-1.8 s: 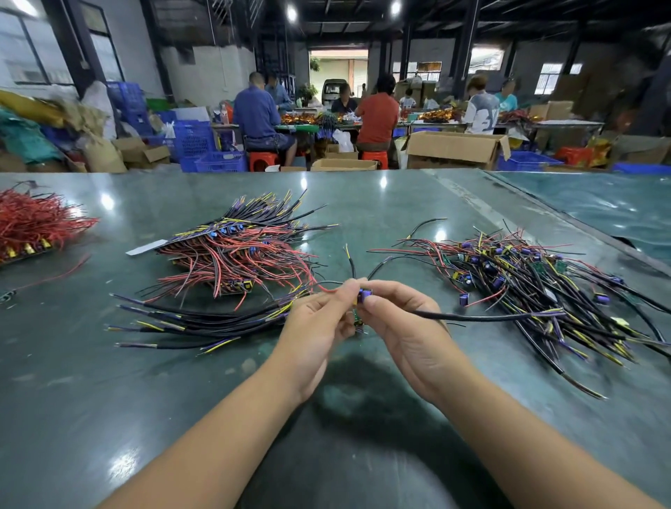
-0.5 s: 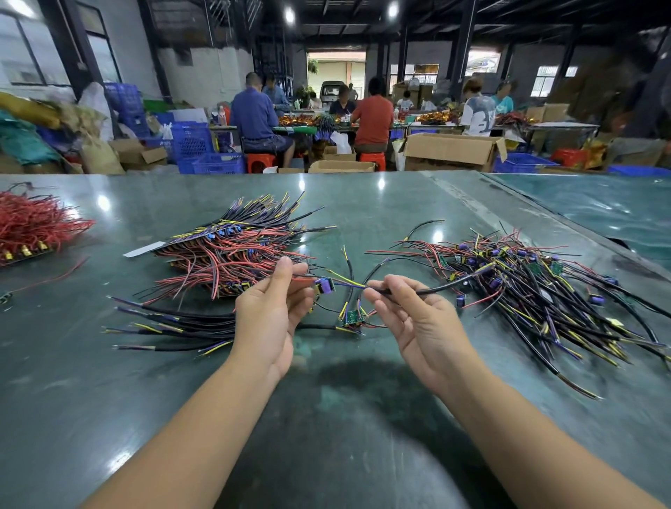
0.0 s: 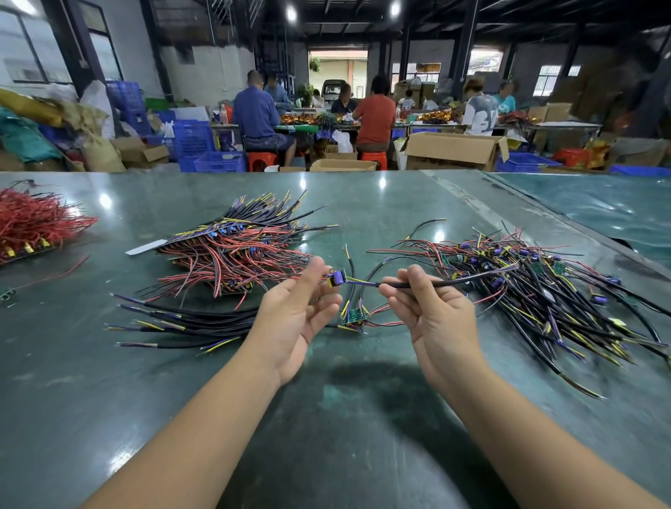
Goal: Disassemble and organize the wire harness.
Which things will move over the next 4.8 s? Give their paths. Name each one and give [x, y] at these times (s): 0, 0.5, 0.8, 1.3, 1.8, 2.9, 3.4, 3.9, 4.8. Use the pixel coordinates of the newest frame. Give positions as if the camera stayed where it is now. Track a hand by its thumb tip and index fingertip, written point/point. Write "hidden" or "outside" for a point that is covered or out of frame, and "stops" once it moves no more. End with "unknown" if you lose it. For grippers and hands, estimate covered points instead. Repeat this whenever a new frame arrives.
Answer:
small circuit board with red and black wires: [335, 278] [334, 281] [330, 281] [321, 283] [346, 308] hidden hidden hidden hidden
black cable with yellow and purple ends: [440, 283] [465, 270] [502, 265] hidden hidden hidden hidden hidden hidden
left hand: [319, 260]/[336, 272] [328, 276]/[340, 262] [325, 282]/[337, 263] [325, 283]/[320, 272] [348, 287]/[352, 302] [267, 253]/[274, 255] [331, 306]/[342, 304] [338, 302]/[350, 317] [350, 311]/[361, 309]
right hand: [414, 268]/[397, 275] [422, 257]/[409, 260] [469, 240]/[444, 249] [500, 252]/[482, 250] [341, 316]/[341, 304] [459, 251]/[460, 240] [361, 299]/[374, 313] [367, 316]/[382, 340] [358, 315]/[357, 315]

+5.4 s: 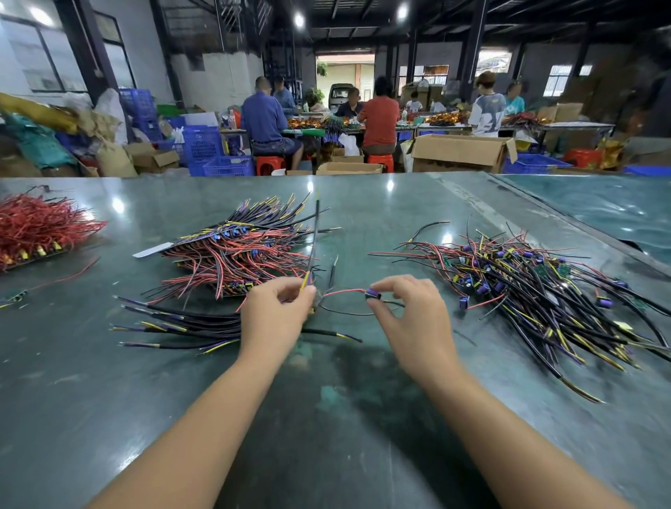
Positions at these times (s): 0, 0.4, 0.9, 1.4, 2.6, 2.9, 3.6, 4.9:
wire harness with green board: [371, 295] [350, 303] [345, 300] [363, 291] hidden hidden hidden hidden
wire harness with purple capacitor: hidden hidden hidden hidden [297, 306] [283, 279] [363, 306] [360, 293]
left hand: [315, 287]/[315, 283] [338, 278]/[354, 303] [338, 280]/[353, 288] [261, 250]/[279, 251] [306, 306]/[308, 293] [295, 275]/[304, 265] [352, 301]/[365, 292] [353, 288]/[357, 280]
right hand: [372, 297]/[369, 292] [366, 302]/[350, 298] [345, 306]/[353, 303] [372, 296]/[372, 291] [352, 333]/[344, 322] [356, 329]/[346, 321] [366, 293]/[363, 298] [369, 288]/[370, 289]

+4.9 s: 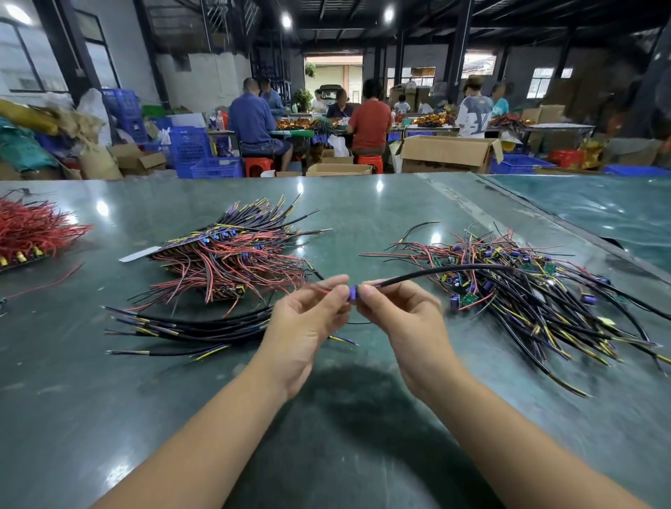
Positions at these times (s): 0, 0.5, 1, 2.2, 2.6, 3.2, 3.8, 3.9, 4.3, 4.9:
wire harness with purple capacitor: [352, 294] [332, 286] [325, 284] [464, 294] [458, 300] [458, 300] hidden hidden hidden hidden
curved black cable with yellow tip: [319, 276] [319, 276] [319, 276] [319, 276] [319, 276] [374, 290] [499, 250] hidden hidden hidden
bundle of black-cabled wire harnesses: [220, 332] [220, 332] [220, 332] [220, 332] [220, 332] [220, 332] [220, 332] [220, 332] [255, 322] [303, 329]
left hand: [346, 289]/[349, 281] [323, 282]/[330, 280] [317, 282]/[320, 275] [293, 280]/[300, 266] [257, 276]/[273, 257] [267, 277]/[286, 262] [231, 301]/[262, 278] [245, 295]/[260, 284] [299, 328]/[287, 297] [339, 330]/[348, 300]
right hand: [361, 289]/[363, 289] [404, 267]/[392, 265] [441, 270]/[424, 265] [470, 278]/[462, 264] [344, 333]/[316, 318] [373, 326]/[365, 325] [512, 277]/[515, 251] [500, 274]/[512, 243] [382, 318]/[364, 300] [350, 329]/[338, 313]

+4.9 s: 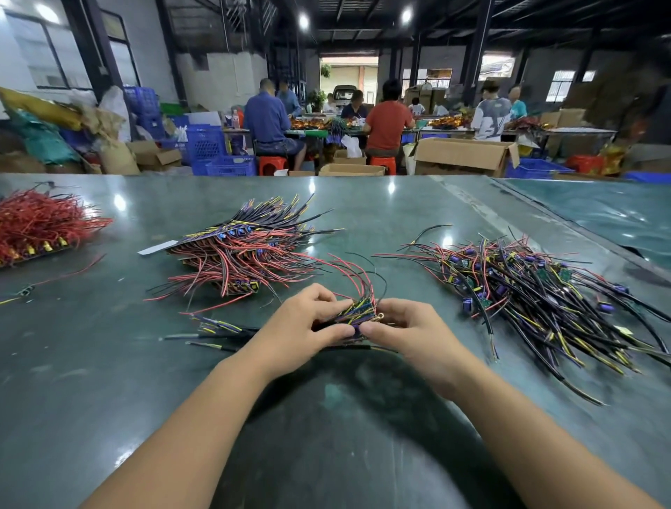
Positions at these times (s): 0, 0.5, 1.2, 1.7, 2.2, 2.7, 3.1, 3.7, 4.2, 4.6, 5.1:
single black cable with yellow ends: [333, 347] [333, 347] [333, 347] [341, 346] [580, 216] hidden hidden hidden hidden hidden hidden
bundle of black-cabled wire harnesses: [320, 324] [330, 322] [374, 310] [395, 282] [424, 286] [387, 266] [342, 251] [357, 263] [366, 282] [364, 277] [396, 279]
left hand: [351, 328]/[360, 299] [353, 311]/[348, 313] [296, 294]/[304, 282] [335, 352]/[341, 347] [527, 206]/[536, 205] [388, 304]/[386, 337] [359, 271]/[363, 275] [368, 294]/[378, 284] [372, 314]/[383, 309] [367, 312]/[372, 315] [308, 269]/[310, 280]
right hand: [362, 328]/[350, 311] [368, 327]/[357, 315] [432, 300]/[431, 291] [446, 283]/[450, 272] [430, 294]/[433, 282] [426, 277]/[433, 267] [359, 323]/[362, 313] [378, 303]/[367, 286] [381, 324]/[384, 321] [383, 310]/[383, 303] [416, 296]/[410, 296]

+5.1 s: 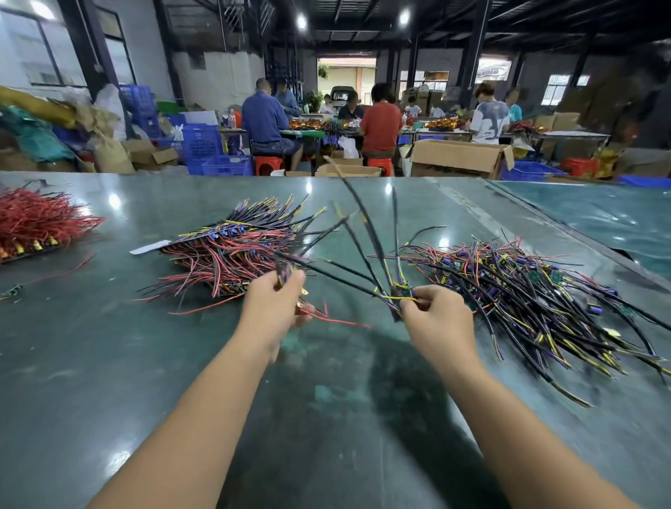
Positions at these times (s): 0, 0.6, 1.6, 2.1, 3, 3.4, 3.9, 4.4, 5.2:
bundle of black-cabled wire harnesses: [386, 281] [328, 272] stops
wire harness with purple capacitor and red lead: hidden hidden [375, 271] [361, 294] [380, 281] [396, 272] [366, 295] [356, 293] [367, 287]
wire harness with two black cables: hidden hidden [351, 288] [346, 298] [336, 284] [245, 272] [235, 314] stops
left hand: [300, 271]/[302, 282] [282, 237]/[294, 225] [345, 276]/[356, 301] [349, 291]/[359, 284] [334, 276]/[349, 279] [232, 260]/[247, 275] [330, 270]/[333, 256] [345, 271]/[355, 274] [275, 250]/[289, 251]
right hand: [407, 298]/[401, 298] [368, 288]/[354, 279] [384, 267]/[385, 262] [362, 294]/[361, 293] [381, 289]/[380, 279] [393, 278]/[391, 274] [359, 300]/[360, 295] [385, 277]/[376, 278] [376, 288]/[370, 279]

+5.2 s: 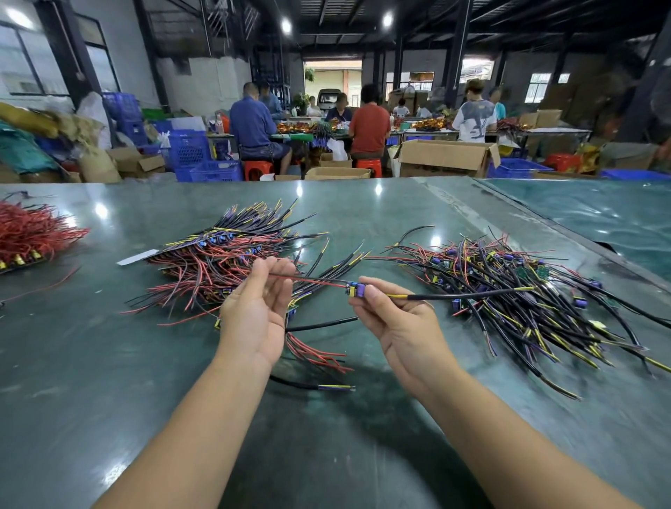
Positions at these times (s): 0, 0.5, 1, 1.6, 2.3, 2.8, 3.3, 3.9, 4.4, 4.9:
wire harness with purple capacitor and red lead: [356, 290] [361, 286] [342, 288] [340, 292] [332, 296] [312, 290] [339, 258] hidden hidden hidden
wire harness with two black cables: [219, 322] [219, 322] [219, 322] [219, 322] [219, 322] [219, 322] [219, 322] [221, 324] [222, 326] [248, 258]
left hand: [263, 256]/[277, 257] [241, 246]/[274, 249] [334, 285]/[344, 285] [335, 287]/[343, 285] [345, 302]/[342, 293] [322, 289]/[321, 288] [323, 281]/[332, 276] [223, 283]/[243, 257] [237, 318]/[236, 304] [254, 264]/[237, 246]
right hand: [366, 290]/[359, 282] [370, 286]/[363, 279] [370, 290]/[366, 285] [366, 293]/[368, 292] [367, 292]/[368, 288] [380, 277]/[373, 316] [408, 281]/[385, 262] [433, 300]/[420, 282] [377, 314]/[363, 307] [399, 296]/[393, 284]

